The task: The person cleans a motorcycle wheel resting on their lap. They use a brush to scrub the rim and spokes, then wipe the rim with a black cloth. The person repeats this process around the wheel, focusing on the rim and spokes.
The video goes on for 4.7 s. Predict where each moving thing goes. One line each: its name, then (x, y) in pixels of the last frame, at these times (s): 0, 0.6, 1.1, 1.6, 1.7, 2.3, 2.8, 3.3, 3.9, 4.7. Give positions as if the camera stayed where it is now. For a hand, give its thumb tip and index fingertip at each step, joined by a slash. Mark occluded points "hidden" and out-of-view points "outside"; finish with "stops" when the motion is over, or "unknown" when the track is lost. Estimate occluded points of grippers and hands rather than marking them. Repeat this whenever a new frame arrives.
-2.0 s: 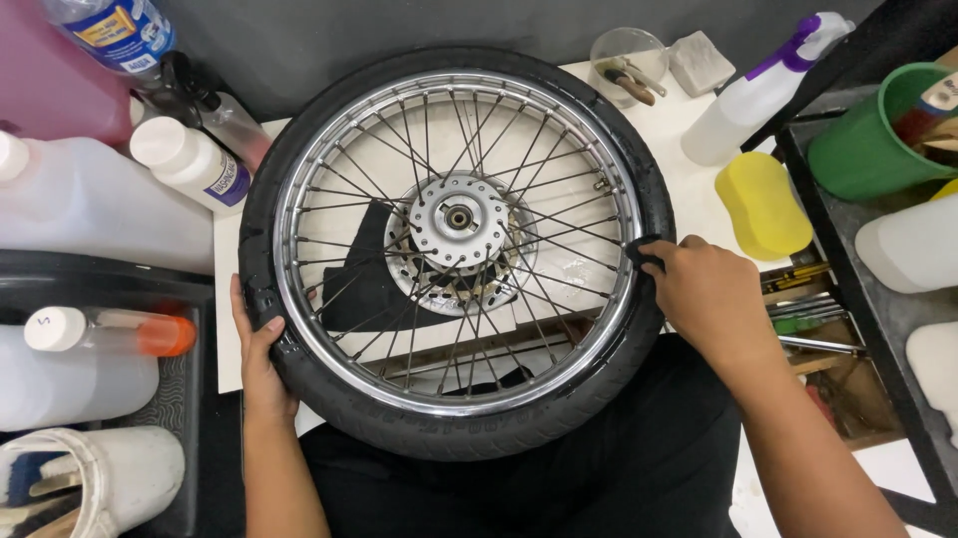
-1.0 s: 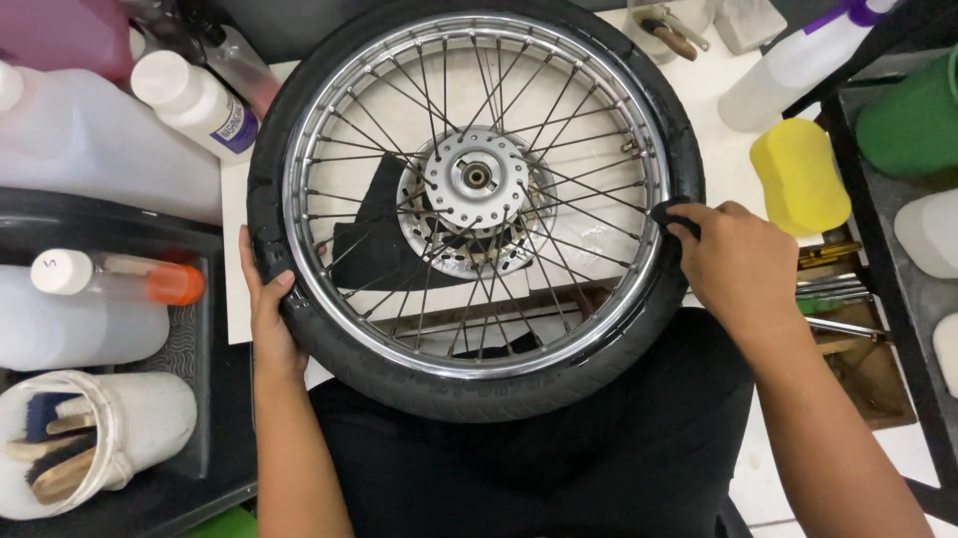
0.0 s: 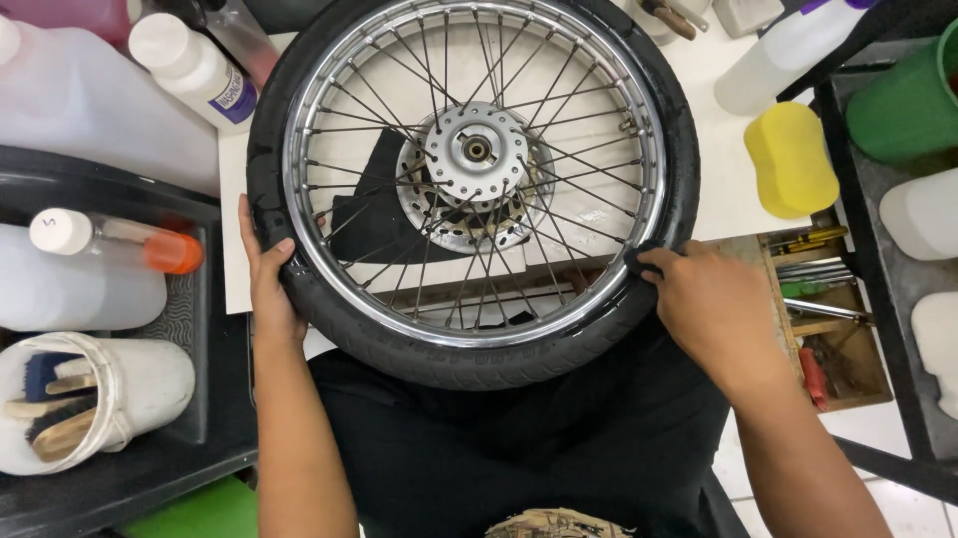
small black scrubbing pad: (644, 260) (660, 232) (641, 266) (627, 296) (636, 289) (645, 266) (623, 296) (623, 304) (613, 302) (550, 341)
right hand: (655, 272)/(648, 262) (657, 242)/(658, 227) (641, 279)/(644, 267) (623, 302)/(621, 286) (628, 297)/(627, 278) (635, 274)/(639, 257) (616, 308)/(616, 291) (616, 313)/(610, 298) (601, 307)/(609, 297) (545, 356)/(543, 333)

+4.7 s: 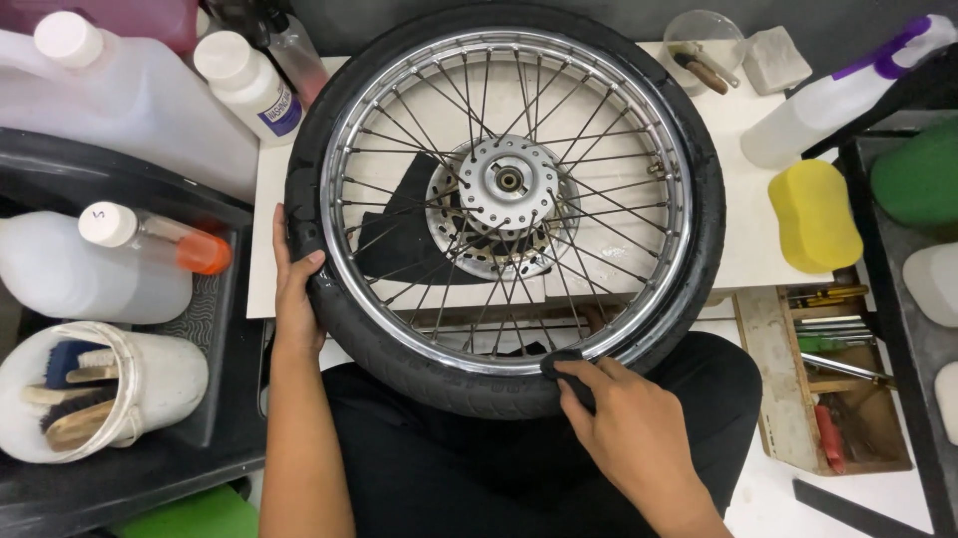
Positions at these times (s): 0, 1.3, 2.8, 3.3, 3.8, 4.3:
small black scrubbing pad: (567, 374) (584, 257) (629, 139) (637, 135) (597, 141) (577, 151)
right hand: (562, 388)/(561, 365) (582, 271)/(572, 254) (638, 143)/(633, 136) (653, 144)/(647, 131) (591, 139)/(584, 127) (579, 148)/(569, 134)

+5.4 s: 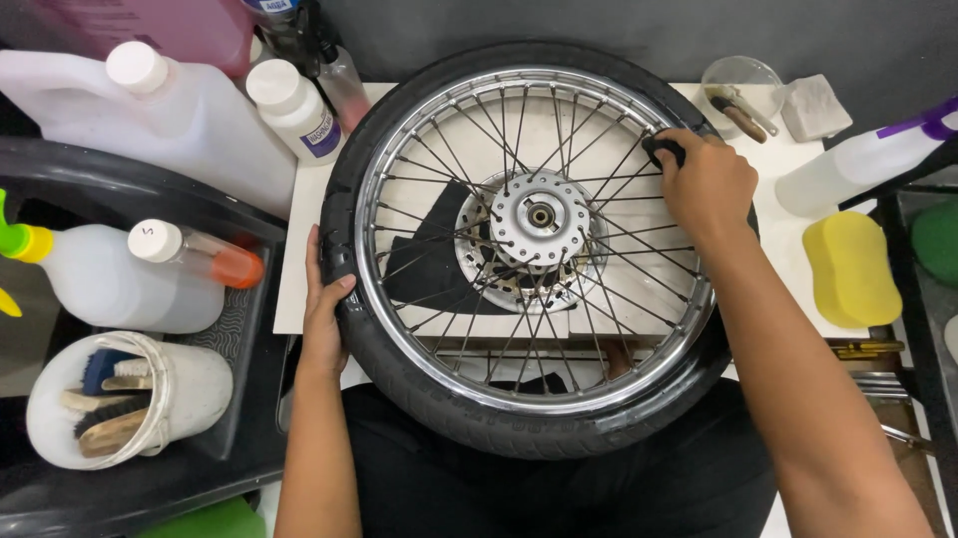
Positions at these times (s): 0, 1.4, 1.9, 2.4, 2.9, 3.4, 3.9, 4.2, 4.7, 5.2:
small black scrubbing pad: (663, 149) (609, 173) (608, 188) (603, 213) (689, 268) (656, 260) (596, 243) (606, 268) (618, 313) (629, 348)
right hand: (669, 151)/(664, 139) (606, 181)/(602, 169) (615, 195)/(606, 185) (602, 216)/(600, 204) (691, 273)/(693, 259) (646, 259)/(648, 244) (592, 252)/(602, 244) (599, 273)/(614, 267) (613, 319)/(626, 311) (628, 358)/(643, 349)

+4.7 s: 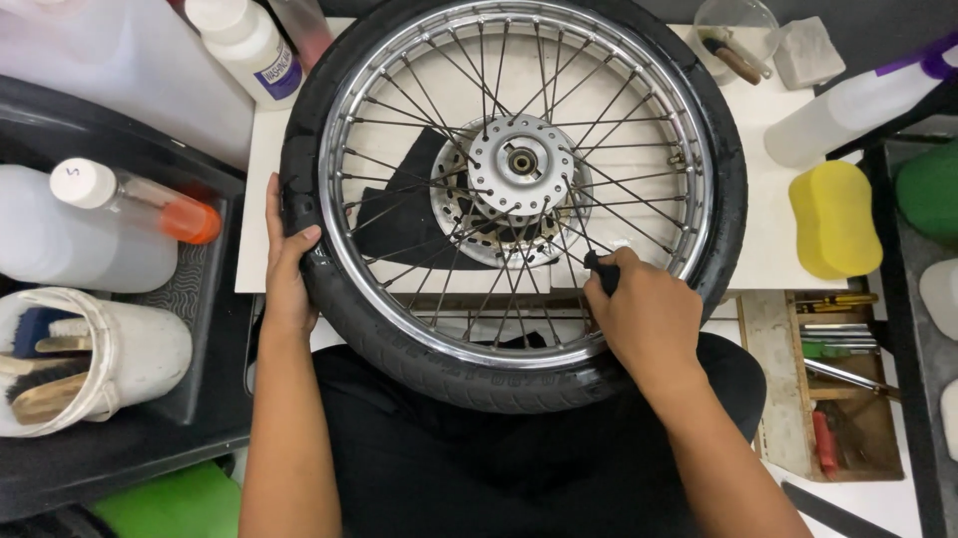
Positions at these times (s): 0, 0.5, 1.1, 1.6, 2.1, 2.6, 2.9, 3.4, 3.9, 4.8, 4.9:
small black scrubbing pad: (602, 271) (612, 307) (578, 171) (542, 123) (574, 152) (588, 209) (592, 243) (577, 186) (597, 244) (721, 210) (719, 217)
right hand: (597, 277)/(610, 269) (611, 317)/(627, 308) (566, 177)/(575, 164) (537, 127)/(533, 120) (568, 159)/(569, 147) (575, 212)/(588, 207) (588, 248)/(600, 240) (565, 191)/(577, 183) (587, 248)/(604, 242) (705, 209)/(718, 205) (704, 216)/(721, 214)

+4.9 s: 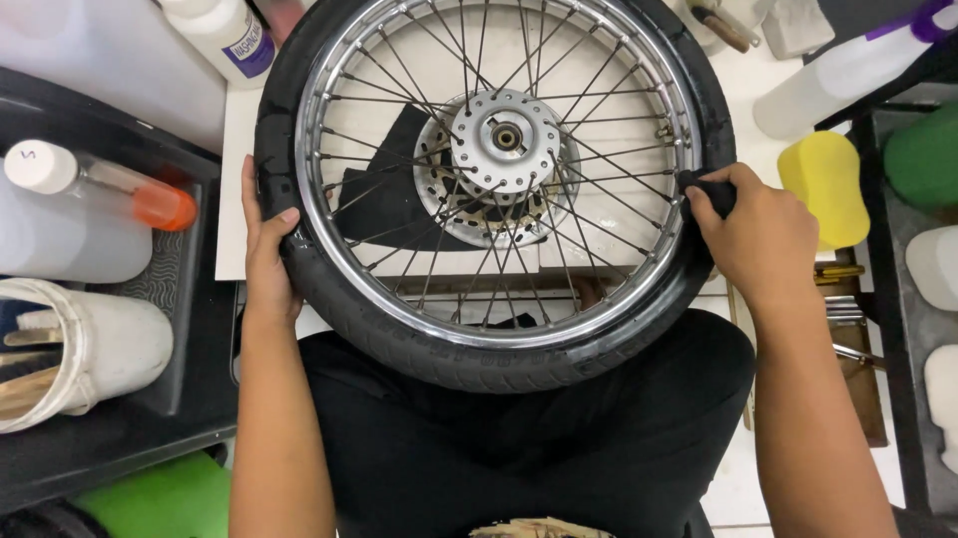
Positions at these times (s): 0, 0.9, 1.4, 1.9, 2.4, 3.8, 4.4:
small black scrubbing pad: (708, 193) (673, 281) (678, 298) (638, 315) (641, 326) (637, 62) (657, 49)
right hand: (694, 192)/(710, 190) (661, 281)/(680, 279) (658, 291)/(670, 281) (623, 309)/(640, 313) (622, 320)/(637, 317) (644, 70)/(648, 59) (650, 50)/(656, 40)

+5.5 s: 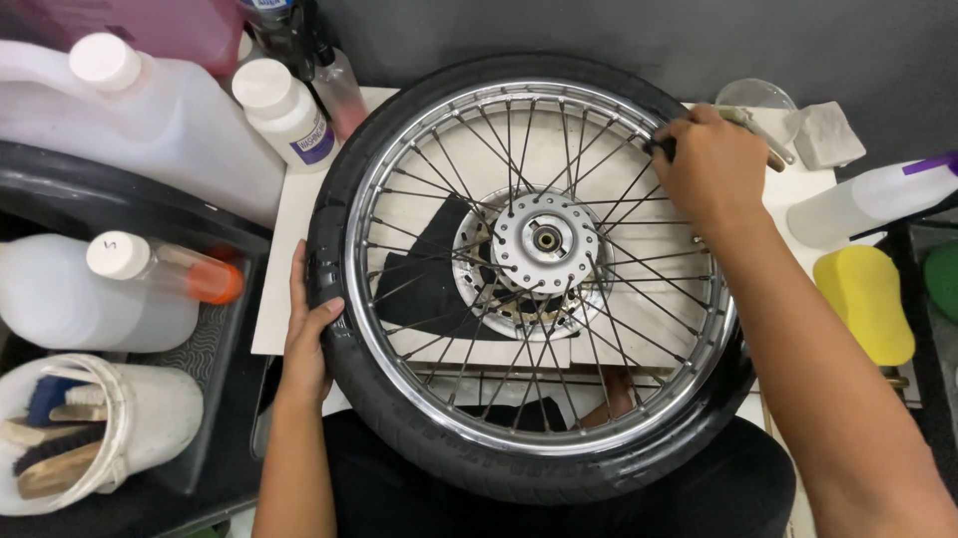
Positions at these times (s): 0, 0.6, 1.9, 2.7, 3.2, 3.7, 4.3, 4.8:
small black scrubbing pad: (662, 146) (688, 177) (712, 264) (710, 315) (657, 392) (687, 382) (626, 421) (662, 411)
right hand: (661, 155)/(664, 143) (686, 182)/(689, 170) (709, 272)/(722, 260) (698, 316)/(708, 309) (649, 387)/(669, 386) (671, 381)/(685, 369) (607, 416)/(624, 410) (639, 397)/(650, 394)

